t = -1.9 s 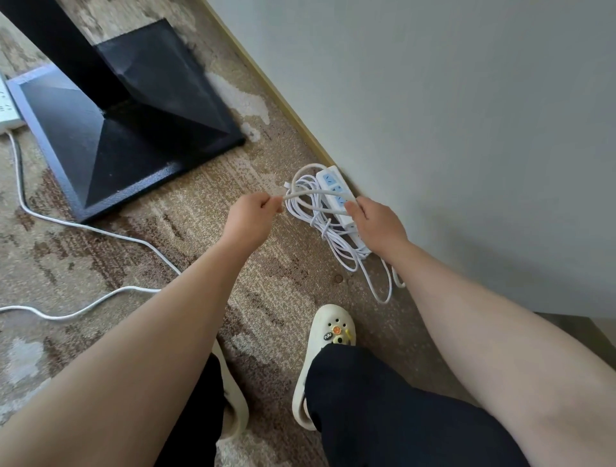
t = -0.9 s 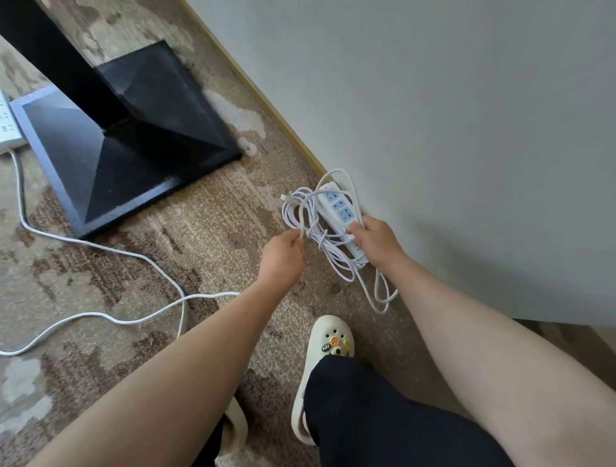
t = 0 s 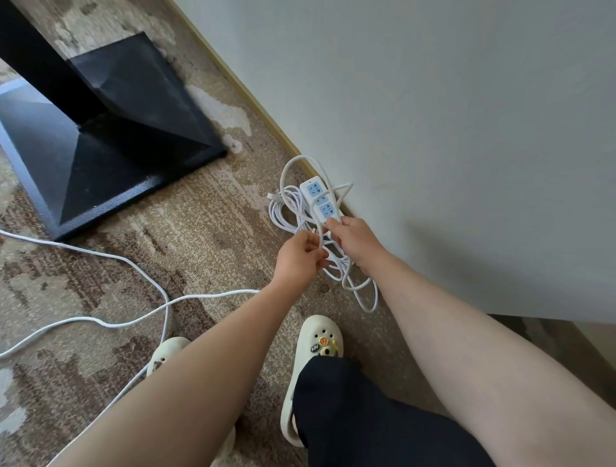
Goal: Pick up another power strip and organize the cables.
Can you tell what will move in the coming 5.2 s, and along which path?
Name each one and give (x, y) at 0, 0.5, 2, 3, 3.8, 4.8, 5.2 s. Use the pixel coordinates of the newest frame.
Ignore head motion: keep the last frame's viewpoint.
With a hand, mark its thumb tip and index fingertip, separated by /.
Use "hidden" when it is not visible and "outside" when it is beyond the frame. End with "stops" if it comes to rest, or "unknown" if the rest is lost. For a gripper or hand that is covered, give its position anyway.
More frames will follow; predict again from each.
white power strip with blue sockets and long cord: (321, 202) (321, 202) (319, 206) (323, 206) (323, 210) (335, 207) (328, 207)
left hand: (316, 251)/(320, 248) (322, 252)/(320, 260) (314, 284)/(308, 293) (317, 255)/(315, 265) (324, 248)/(321, 256) (252, 245)/(257, 256) (235, 214)/(245, 231)
right hand: (327, 219)/(323, 234) (321, 225)/(319, 232) (336, 219)/(337, 231) (331, 237)/(339, 249) (328, 230)/(334, 253) (360, 212)/(377, 236) (335, 223)/(353, 243)

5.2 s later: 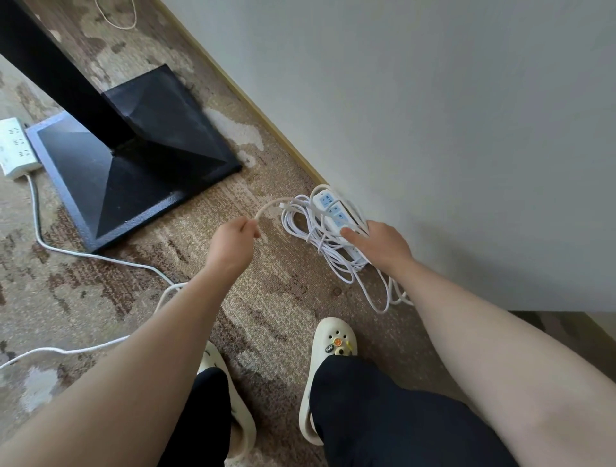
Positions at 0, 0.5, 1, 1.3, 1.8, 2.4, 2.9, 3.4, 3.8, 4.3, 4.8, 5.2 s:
left hand: (251, 222)/(259, 237) (251, 240)/(252, 254) (313, 240)/(325, 247) (326, 232)/(337, 238) (339, 215)/(345, 221) (334, 248)/(336, 248) (294, 294)/(298, 305) (334, 284)/(334, 295) (265, 276)/(274, 283) (351, 267)/(348, 278) (345, 236)/(331, 247) (316, 244)/(312, 246)
right hand: (342, 227)/(360, 245) (382, 211)/(389, 234) (367, 212)/(370, 227) (361, 223)/(356, 233) (351, 237)/(356, 226) (356, 231)/(357, 225) (372, 210)/(370, 209) (343, 210)/(340, 203) (368, 203)/(369, 190) (346, 218)/(343, 219) (345, 232)/(345, 248) (347, 229)/(357, 237)

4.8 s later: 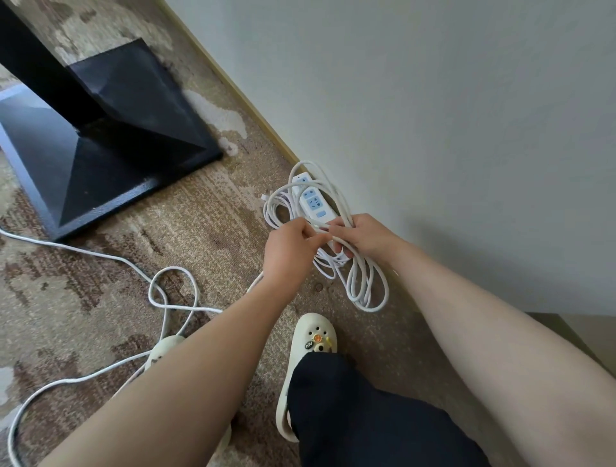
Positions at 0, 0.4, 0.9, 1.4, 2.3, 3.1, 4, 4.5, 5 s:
white power strip with blue sockets and long cord: (316, 204) (317, 203) (318, 209) (326, 209) (328, 208) (321, 206) (322, 207) (313, 206) (310, 203)
left hand: (327, 232)/(312, 242) (298, 238)/(293, 241) (266, 216)/(267, 225) (244, 236)/(247, 243) (244, 241)/(254, 247) (286, 230)/(298, 233) (321, 217)/(327, 223) (307, 284)/(315, 284) (304, 293)/(311, 298)
right hand: (328, 228)/(327, 244) (330, 224)/(340, 233) (335, 238)/(338, 242) (349, 222)/(375, 239) (370, 203)/(383, 231) (359, 192)/(364, 220) (322, 244)/(326, 247) (333, 214)/(338, 221) (324, 199)/(329, 205)

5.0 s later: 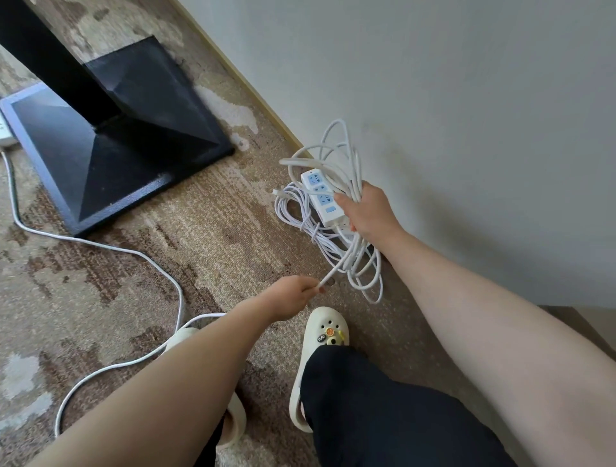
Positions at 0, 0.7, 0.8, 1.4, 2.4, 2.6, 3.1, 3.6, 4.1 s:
left hand: (318, 286)/(324, 292) (305, 278)/(300, 290) (329, 260)/(325, 272) (317, 245)/(316, 256) (326, 228)/(318, 236) (285, 248)/(285, 256) (289, 214)/(293, 222) (219, 242)/(217, 253) (261, 212)/(266, 225)
right hand: (338, 193)/(343, 199) (344, 191)/(351, 195) (337, 196)/(342, 199) (343, 201)/(350, 208) (318, 214)/(331, 232) (336, 215)/(350, 225) (346, 227)/(352, 226) (364, 200)/(382, 207) (365, 196)/(374, 216)

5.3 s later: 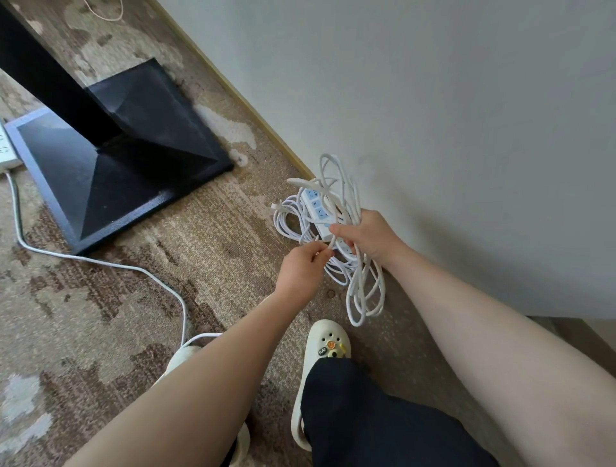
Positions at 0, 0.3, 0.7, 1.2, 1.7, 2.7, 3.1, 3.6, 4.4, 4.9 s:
left hand: (327, 248)/(333, 257) (323, 264)/(338, 259) (263, 282)/(272, 292) (246, 182)/(255, 188) (299, 290)/(300, 296) (320, 266)/(317, 274) (324, 245)/(327, 255) (320, 233)/(307, 247) (219, 239)/(217, 252) (245, 235)/(249, 250)
right hand: (329, 228)/(342, 235) (341, 229)/(345, 231) (349, 220)/(344, 224) (352, 208)/(351, 208) (349, 202)/(354, 202) (331, 237)/(337, 235) (328, 242)/(336, 240) (331, 255)/(325, 251) (355, 223)/(362, 221) (361, 218)/(372, 223)

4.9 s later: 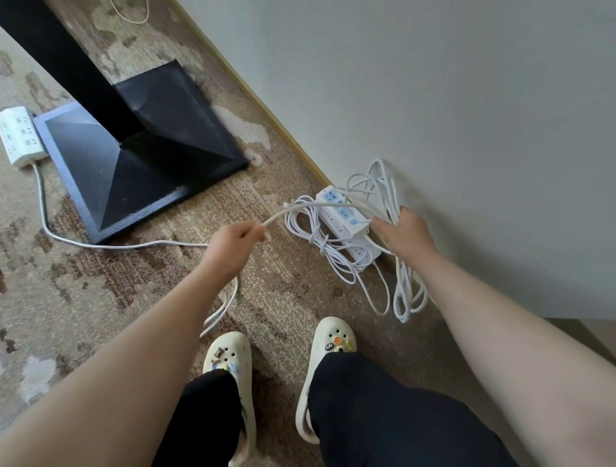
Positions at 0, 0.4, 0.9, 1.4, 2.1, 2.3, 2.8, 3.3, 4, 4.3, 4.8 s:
left hand: (264, 229)/(266, 243) (224, 233)/(229, 240) (319, 255)/(323, 264) (348, 257)/(347, 255) (317, 284)/(315, 294) (336, 285)/(331, 294) (282, 283)/(284, 294) (367, 273)/(347, 278) (345, 251)/(328, 257) (343, 247)/(340, 259) (313, 231)/(308, 228)
right hand: (373, 218)/(383, 223) (381, 217)/(391, 225) (361, 220)/(365, 234) (346, 232)/(349, 234) (371, 224)/(376, 220) (368, 230)/(371, 221) (393, 224)/(389, 216) (363, 247)/(361, 236) (342, 260)/(338, 239) (334, 260)/(332, 240) (372, 255)/(364, 248)

